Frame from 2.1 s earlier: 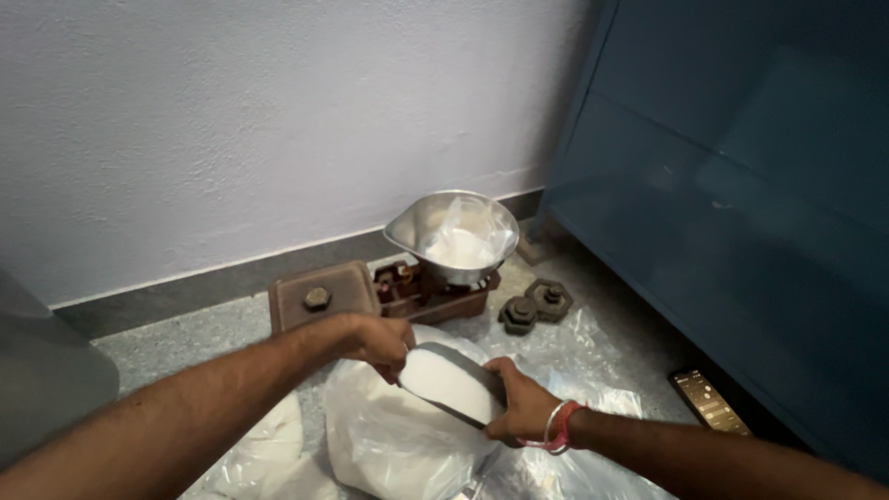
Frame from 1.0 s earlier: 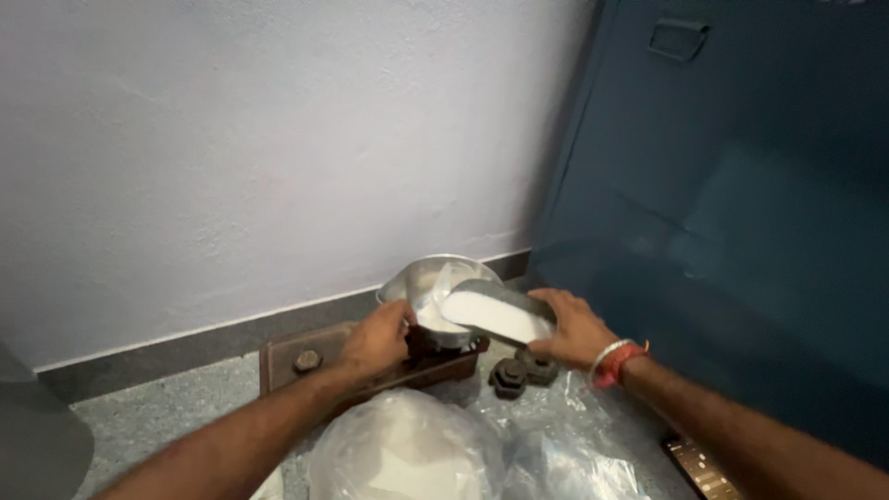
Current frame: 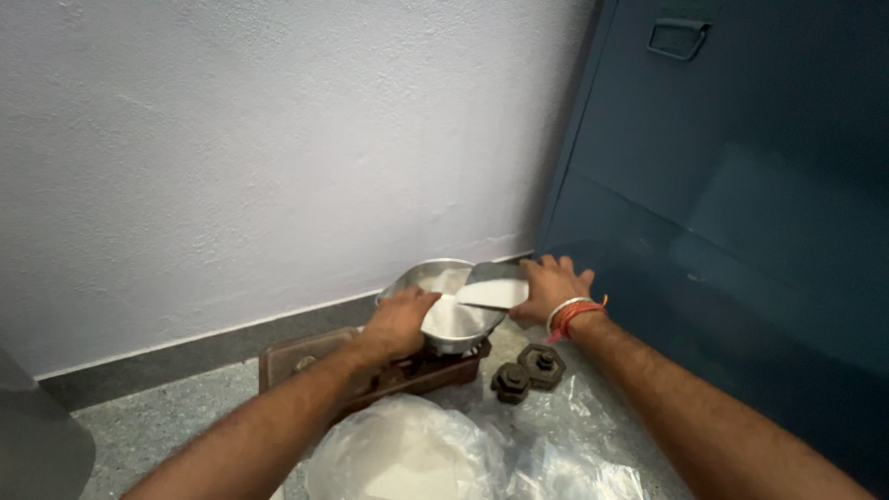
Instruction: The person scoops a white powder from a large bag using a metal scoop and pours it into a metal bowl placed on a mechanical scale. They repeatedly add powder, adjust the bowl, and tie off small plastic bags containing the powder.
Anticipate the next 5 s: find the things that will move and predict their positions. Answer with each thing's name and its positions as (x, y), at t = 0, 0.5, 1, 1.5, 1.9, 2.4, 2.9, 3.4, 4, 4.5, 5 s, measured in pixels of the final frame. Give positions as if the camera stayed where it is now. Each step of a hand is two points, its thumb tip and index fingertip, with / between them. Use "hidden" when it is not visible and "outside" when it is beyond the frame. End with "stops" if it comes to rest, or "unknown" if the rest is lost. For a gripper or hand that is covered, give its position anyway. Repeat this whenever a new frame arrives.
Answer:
metal scoop: (495, 289) (491, 288) (503, 308) (455, 437) (420, 468) (460, 453) stops
small clear plastic bag: (451, 314) (449, 314) (446, 312) (446, 312) (446, 312) (446, 312) (458, 314) (462, 318) (454, 315) (455, 296) (463, 275)
left hand: (416, 331)/(436, 297) (410, 332)/(432, 297) (390, 329)/(412, 285) (383, 337)/(400, 294) (388, 341)/(403, 297) (375, 343)/(398, 296) (442, 314)/(443, 288) (452, 307)/(434, 279) (428, 285)/(419, 285) (437, 240)/(441, 248) (431, 213)/(419, 216)
right hand: (517, 318)/(525, 272) (514, 317)/(526, 269) (531, 340)/(535, 298) (503, 453)/(483, 402) (456, 498)/(443, 443) (474, 352)/(480, 341) (493, 309)/(506, 301) (482, 318)/(506, 304) (496, 284)/(499, 295) (499, 231)/(492, 237) (509, 209)/(510, 195)

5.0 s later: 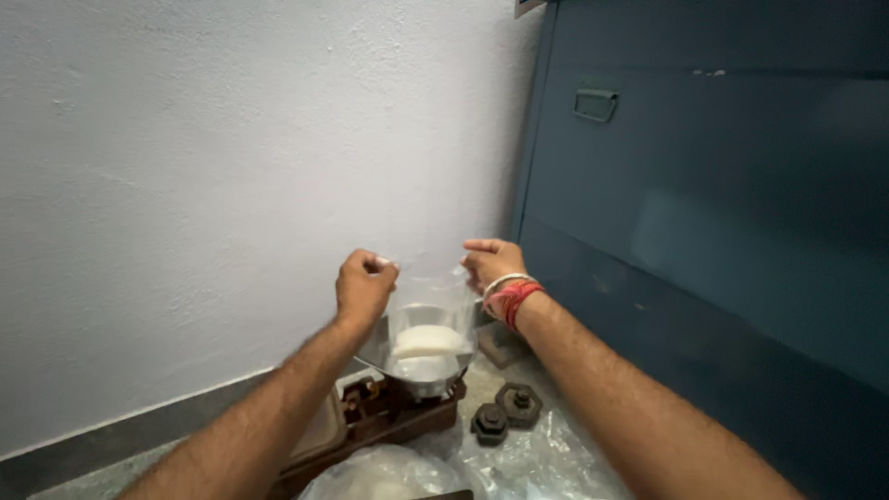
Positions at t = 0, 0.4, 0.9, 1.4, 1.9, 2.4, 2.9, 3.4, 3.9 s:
small clear plastic bag: (428, 322) (425, 351) (426, 361) (447, 348) (464, 350) (450, 349) (436, 357) (441, 354) (463, 342)
left hand: (394, 266)/(384, 269) (387, 277)/(381, 272) (408, 273)/(417, 282) (454, 283)/(452, 276) (457, 291)/(448, 280) (452, 293)/(441, 285) (432, 292)/(428, 295) (437, 285)/(432, 289) (460, 285)/(454, 292)
right hand: (466, 258)/(467, 245) (463, 284)/(466, 282) (433, 297)/(425, 299) (453, 260)/(452, 267) (453, 275)/(452, 286) (456, 302)/(449, 288) (445, 312)/(444, 291) (455, 281)/(455, 288) (478, 270)/(470, 279)

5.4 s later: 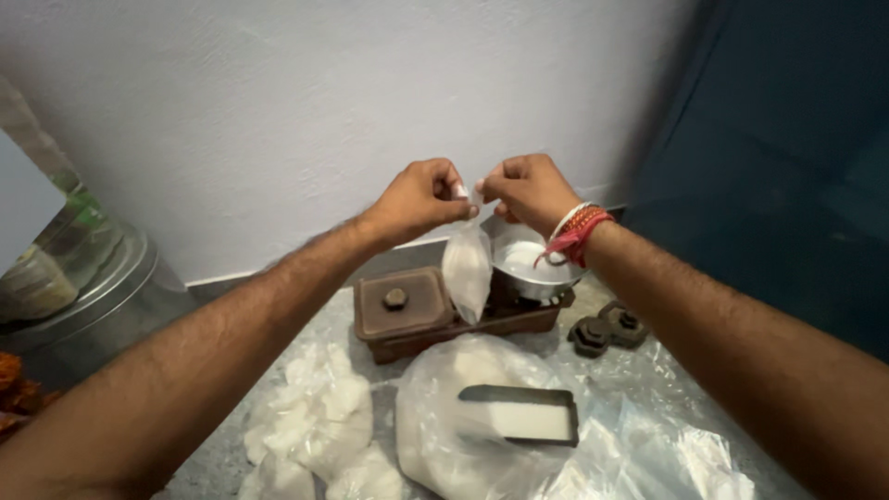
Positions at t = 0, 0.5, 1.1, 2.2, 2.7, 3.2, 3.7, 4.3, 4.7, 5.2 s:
small clear plastic bag: (468, 264) (401, 339) (365, 406) (375, 434) hidden hidden hidden hidden hidden hidden
small clear plastic bag: hidden hidden hidden hidden hidden outside (689, 499) (675, 379) (694, 243) (638, 209)
left hand: (472, 209)/(457, 199) (405, 297)/(410, 293) (356, 375)/(372, 365) (568, 379)/(555, 367) (618, 479)/(621, 457) outside (657, 475)/(670, 475) (696, 338)/(678, 331) (657, 201)/(645, 212) (561, 173)/(563, 189)
right hand: (483, 184)/(485, 196) (411, 266)/(417, 274) (370, 341)/(379, 337) (583, 384)/(574, 367) outside/(675, 465) outside outside/(699, 470) (694, 371)/(698, 377) (739, 218)/(727, 246) (682, 199)/(674, 213)

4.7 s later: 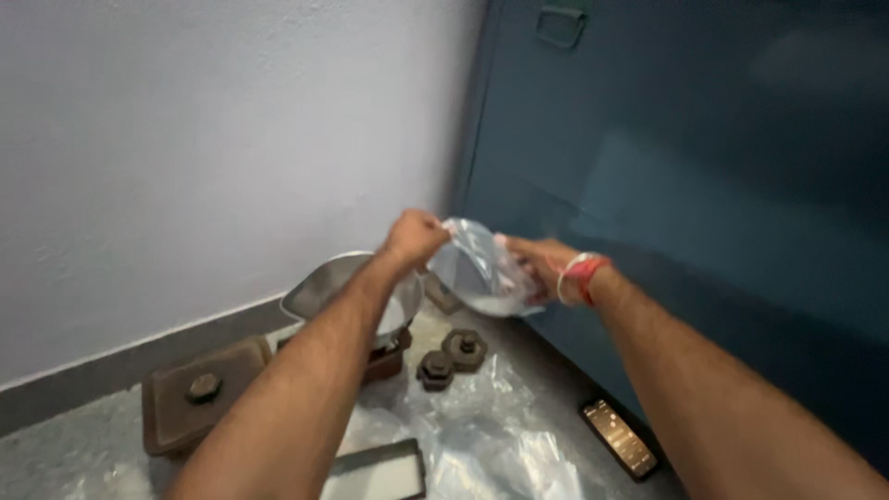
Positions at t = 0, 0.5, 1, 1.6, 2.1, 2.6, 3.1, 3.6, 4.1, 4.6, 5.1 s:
small clear plastic bag: (482, 267) (438, 243) (403, 215) (404, 175) (402, 184) (421, 185) (412, 179) (402, 167) (398, 140) (404, 172) (386, 185)
left hand: (450, 234)/(444, 244) (368, 215)/(373, 229) (350, 180)/(366, 200) (355, 170)/(362, 176) (341, 156)/(344, 152) (337, 148)/(316, 130) (419, 135)/(412, 141) (397, 142)/(387, 128) (333, 134)/(317, 116) (382, 166)/(360, 132) (378, 126)/(380, 146)
right hand: (506, 244)/(505, 266) (467, 232)/(465, 243) (421, 211)/(421, 210) (457, 170)/(450, 172) (462, 161)/(455, 147) (445, 140)/(449, 130) (416, 138)/(421, 127) (416, 138)/(421, 127) (476, 141)/(474, 144) (446, 133)/(448, 143) (441, 165)/(443, 159)

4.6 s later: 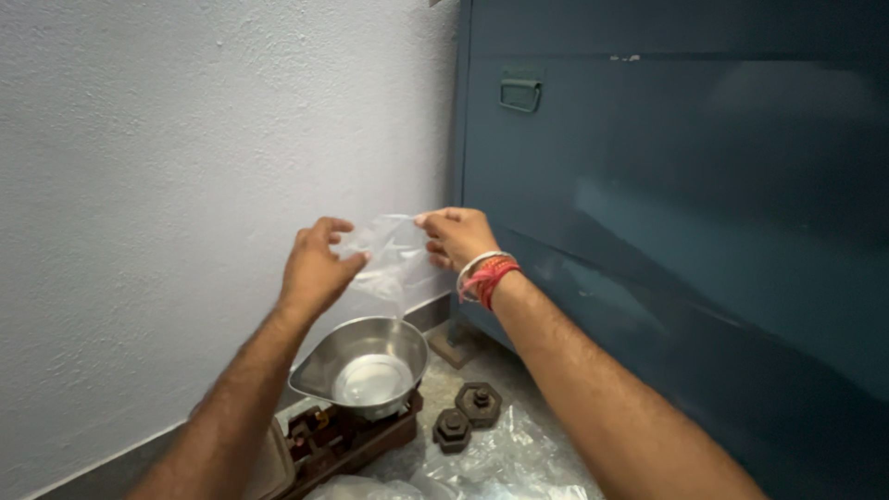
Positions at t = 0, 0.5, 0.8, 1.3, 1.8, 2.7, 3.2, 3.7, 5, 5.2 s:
small clear plastic bag: (386, 258) (371, 273) (372, 268) (379, 262) (395, 237) (405, 265) (415, 263) (393, 294) (348, 400) (351, 398)
left hand: (366, 256)/(344, 228) (357, 224)/(362, 240) (362, 234)/(368, 230) (375, 255)/(386, 235) (393, 253)/(402, 234) (362, 274)/(365, 270) (362, 272)/(362, 261) (359, 275)/(359, 266) (312, 444)/(316, 428) (313, 438)/(318, 426)
right hand: (419, 220)/(423, 228) (420, 248)/(422, 242) (396, 222)/(398, 218) (387, 271)/(404, 236) (400, 235)/(409, 229) (389, 300)/(405, 246) (396, 306)/(415, 281) (380, 317)/(390, 275) outside outside

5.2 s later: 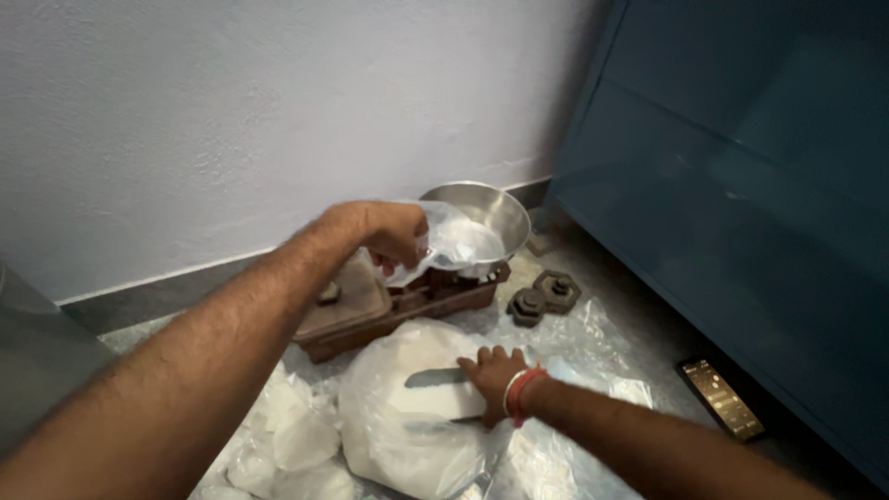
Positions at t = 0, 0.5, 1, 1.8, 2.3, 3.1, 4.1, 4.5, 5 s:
metal scoop: (453, 394) (443, 384) (434, 382) (451, 373) (452, 371) (445, 374) (569, 160) (542, 163) (542, 177)
small clear plastic bag: (447, 240) (442, 236) (427, 237) (415, 228) (418, 237) (420, 228) (459, 169) (472, 192) (489, 206)
left hand: (409, 269)/(412, 260) (412, 260)/(414, 252) (407, 259)/(410, 252) (408, 214)/(414, 206) (407, 208)/(414, 198) (410, 192)/(414, 183) (447, 138)/(443, 130) (483, 157)/(489, 142) (502, 176)/(511, 156)
right hand: (490, 431)/(463, 363) (455, 414)/(455, 362) (456, 423)/(448, 362) (486, 416)/(477, 357) (486, 419)/(477, 360) (478, 422)/(467, 363) (599, 206)/(590, 151) (568, 206)/(569, 152) (554, 213)/(562, 184)

